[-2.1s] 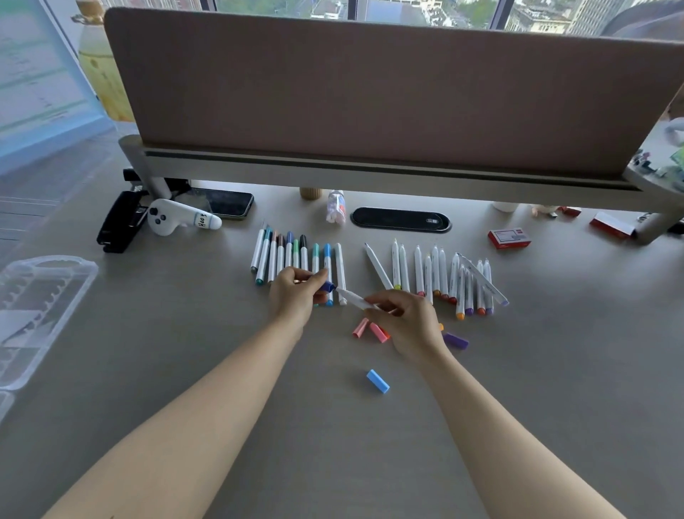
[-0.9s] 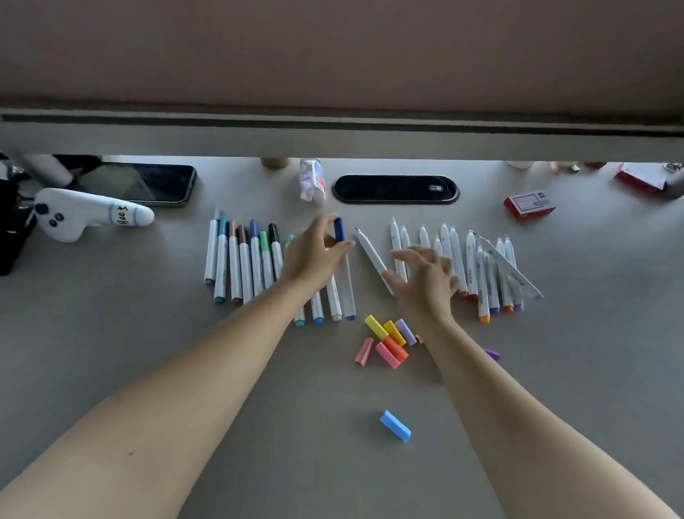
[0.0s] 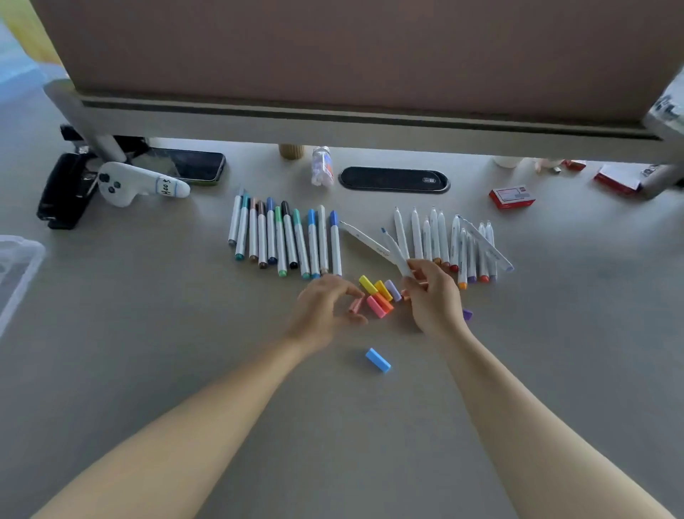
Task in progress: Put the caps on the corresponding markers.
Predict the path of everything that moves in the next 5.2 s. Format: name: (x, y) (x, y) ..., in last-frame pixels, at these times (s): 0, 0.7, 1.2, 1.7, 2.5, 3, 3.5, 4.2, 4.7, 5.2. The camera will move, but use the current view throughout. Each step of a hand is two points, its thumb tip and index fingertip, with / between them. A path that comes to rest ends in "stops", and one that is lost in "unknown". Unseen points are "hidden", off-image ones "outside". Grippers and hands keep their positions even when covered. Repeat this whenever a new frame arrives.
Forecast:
white marker with light blue end: (398, 255) (400, 285) (360, 277) (361, 270) (349, 248) (342, 253) stops
light blue cap: (378, 360) (352, 298) (310, 257) (318, 244) (342, 208) (338, 217) stops
white marker with lemon yellow end: (367, 241) (367, 241) (367, 241) (367, 241) (367, 241) (381, 221) (406, 244) (394, 263) (396, 272) (378, 268)
lemon yellow cap: (368, 285) (368, 285) (368, 285) (368, 285) (368, 285) (368, 285) (368, 286) (332, 236) (348, 258) (347, 250)
left hand: (366, 320)/(359, 296) (355, 300)/(360, 278) (306, 233)/(291, 246) (331, 237)/(318, 245) (351, 214)/(340, 191) (350, 223)/(340, 200) (375, 281)/(373, 273) (341, 237)/(336, 233) (351, 261)/(352, 250) (343, 254)/(344, 233)
right hand: (408, 274)/(402, 260) (407, 297)/(401, 285) (376, 292)/(360, 275) (364, 278)/(361, 266) (378, 237)/(386, 221) (387, 226)/(384, 221) (403, 255)/(410, 248) (396, 276)/(389, 259) (407, 279)/(395, 266) (387, 276)/(383, 267)

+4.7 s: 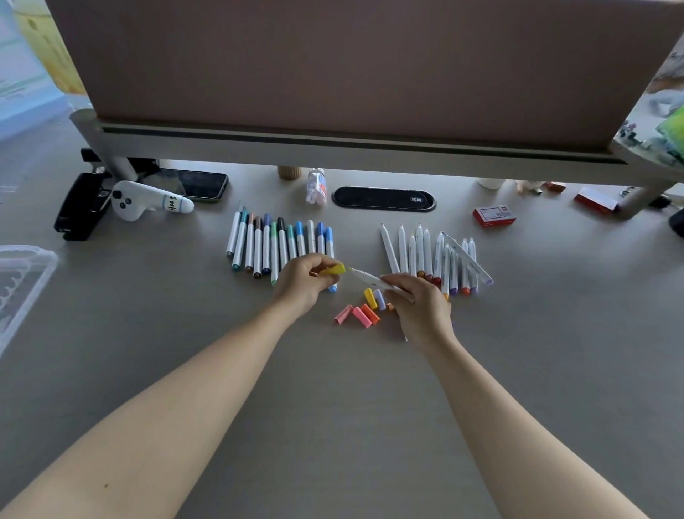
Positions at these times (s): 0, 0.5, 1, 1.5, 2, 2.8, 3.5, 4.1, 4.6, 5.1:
white marker with lemon yellow end: (377, 281) (361, 277) (365, 253) (345, 249) (337, 259) stops
lemon yellow cap: (335, 269) (334, 262) (344, 237) (345, 220) (335, 232) stops
white marker with pink end: (390, 249) (390, 249) (390, 249) (390, 249) (379, 250) (418, 294) (465, 314) (467, 310) (428, 297) (403, 271)
pink cap: (425, 329) (425, 329) (425, 329) (425, 329) (425, 329) (425, 329) (425, 329) (433, 305) (400, 285) (374, 252)
left hand: (337, 271)/(339, 262) (331, 265)/(332, 246) (350, 238)/(350, 227) (350, 225)/(342, 199) (342, 238)/(338, 218) (371, 321)/(367, 313) (418, 322)/(425, 306) (434, 304)/(428, 298) (403, 286)/(404, 282) (386, 258)/(381, 247)
right hand: (388, 289)/(378, 277) (370, 286)/(367, 278) (369, 265)/(370, 265) (389, 249)/(398, 240) (380, 246)/(382, 247) (414, 294)/(413, 294) (462, 314)/(461, 317) (474, 318)/(470, 313) (437, 303)/(431, 293) (412, 280)/(404, 269)

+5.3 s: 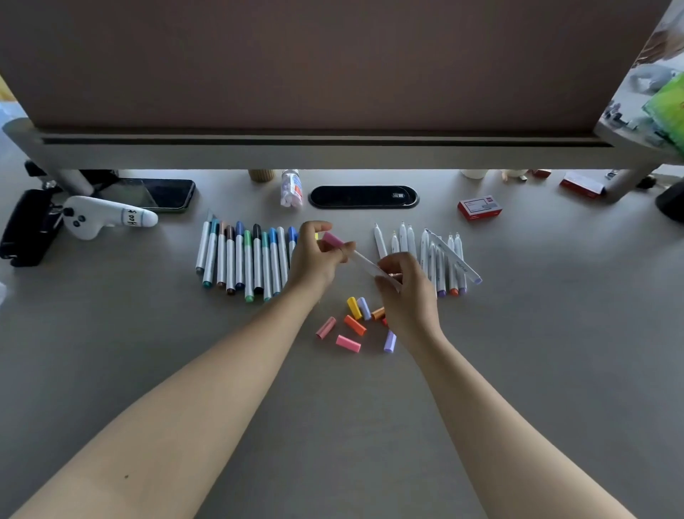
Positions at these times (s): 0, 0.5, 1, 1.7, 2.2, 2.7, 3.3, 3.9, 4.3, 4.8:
white marker with pink end: (370, 265) (335, 255) (322, 278) stops
pink cap: (333, 241) (323, 225) (319, 242) stops
white marker with coral pink end: (381, 243) (381, 243) (370, 240) (395, 295) (376, 293) (359, 301) (351, 301) (350, 260) (338, 258) (330, 276)
coral pink cap: (348, 344) (348, 344) (348, 344) (348, 350) (328, 290) (302, 276) (323, 286) (327, 231) (333, 226) (328, 244)
white marker with golden yellow end: (394, 243) (394, 243) (394, 243) (394, 243) (394, 243) (394, 243) (394, 243) (394, 243) (394, 243) (375, 255)
left hand: (351, 241)/(331, 225) (334, 228)/(324, 215) (332, 244)/(325, 227) (352, 344)/(346, 328) (331, 290)/(335, 276) (312, 273)/(305, 271) (329, 263)/(312, 273) (342, 231)/(325, 225) (346, 231)/(333, 219) (338, 249)/(332, 232)
right hand: (380, 272)/(376, 262) (370, 260)/(387, 243) (374, 249)/(374, 249) (400, 300)/(391, 296) (390, 304)/(382, 294) (375, 309)/(372, 299) (359, 301)/(354, 294) (368, 267)/(367, 254) (374, 260)/(388, 244) (372, 260)/(381, 266)

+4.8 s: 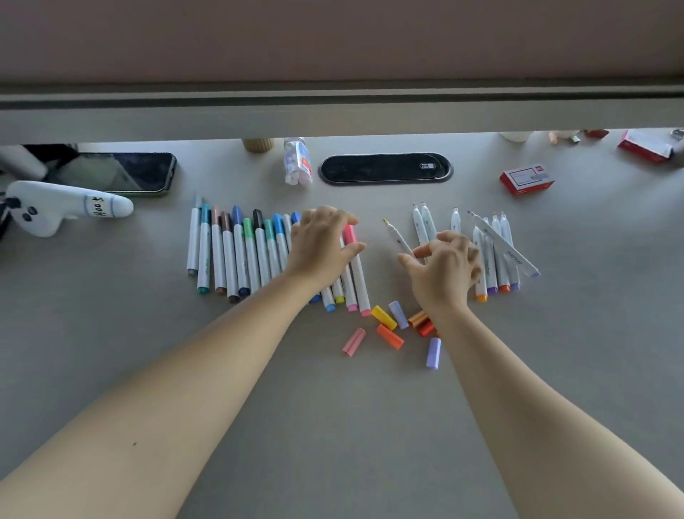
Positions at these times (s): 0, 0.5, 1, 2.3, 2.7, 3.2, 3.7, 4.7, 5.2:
white marker with golden yellow end: (401, 241) (461, 287) (476, 317) (429, 316) (413, 268) (379, 273) (383, 296) stops
golden yellow cap: (384, 317) (384, 317) (394, 308) (380, 272) (365, 205) (360, 221) (357, 223) (351, 227) (351, 227)
white marker with tan end: (420, 227) (420, 227) (420, 227) (420, 227) (420, 227) (420, 227) (427, 226) (487, 291) (495, 295)
tan cap: (418, 318) (418, 318) (418, 318) (418, 318) (418, 318) (418, 318) (418, 318) (427, 321) (432, 322)
left hand: (362, 239)/(351, 216) (390, 305)/(391, 292) (395, 299)/(390, 285) (379, 257)/(372, 263) (387, 209)/(364, 188) (377, 231)/(354, 201) (394, 256)/(386, 235) (434, 309)/(426, 294) (431, 299)/(426, 297)
right hand: (402, 251)/(412, 257) (453, 286)/(445, 279) (458, 312)/(470, 306) (412, 301)/(424, 308) (421, 247)/(410, 248) (412, 247)/(426, 227) (437, 243)/(438, 239) (483, 306)/(482, 295) (489, 312)/(484, 303)

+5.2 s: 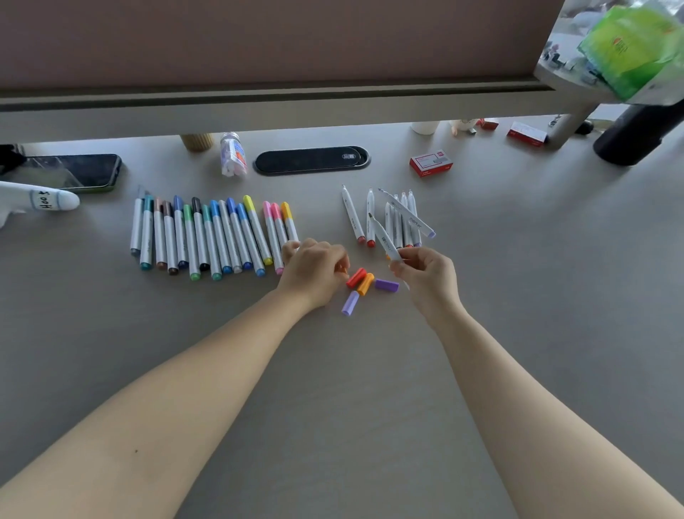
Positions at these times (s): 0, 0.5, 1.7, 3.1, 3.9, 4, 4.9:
white marker with tan end: (388, 245) (345, 253) (304, 214) (299, 245) stops
tan cap: (344, 275) (301, 241) (285, 200) (289, 214) stops
white marker with dusty rose end: (353, 215) (353, 215) (353, 215) (320, 248) (273, 267) (273, 268) (311, 231)
dusty rose cap: (281, 297) (281, 297) (281, 297) (276, 301) (218, 266) (221, 265) (269, 207)
left hand: (345, 258)/(344, 259) (300, 221)/(292, 228) (296, 196)/(282, 195) (276, 288)/(268, 288) (212, 237)/(208, 256) (218, 237)/(213, 256) (285, 200)/(270, 202)
right hand: (391, 264)/(387, 257) (363, 272)/(351, 259) (320, 219)/(317, 220) (317, 268)/(318, 255) (281, 283)/(283, 277) (280, 284)/(282, 278) (309, 236)/(309, 232)

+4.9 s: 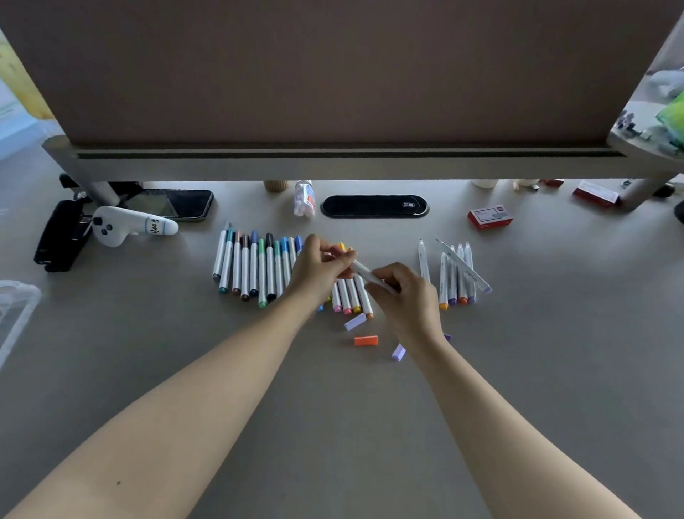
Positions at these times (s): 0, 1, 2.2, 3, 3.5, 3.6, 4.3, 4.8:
dusty rose cap: (338, 253) (358, 254) (358, 254) (358, 254) (358, 254) (358, 254) hidden hidden
white marker with red end: (423, 261) (400, 266) (437, 286) (434, 297) (401, 301) (398, 300) (388, 280) (382, 284)
red cap: (400, 328) (400, 328) (400, 328) (386, 323) (358, 288) (359, 290) (358, 256) (374, 239)
left hand: (351, 247)/(339, 248) (367, 252)/(356, 239) (402, 305)/(399, 292) (392, 324)/(387, 304) (359, 289)/(358, 285) (357, 288)/(357, 285) (371, 255)/(362, 247) (384, 249)/(373, 225)
right hand: (370, 282)/(370, 278) (410, 269)/(409, 264) (448, 305)/(449, 299) (444, 319)/(445, 312) (415, 313)/(406, 305) (412, 311)/(400, 302) (392, 283)/(387, 271) (435, 278)/(446, 266)

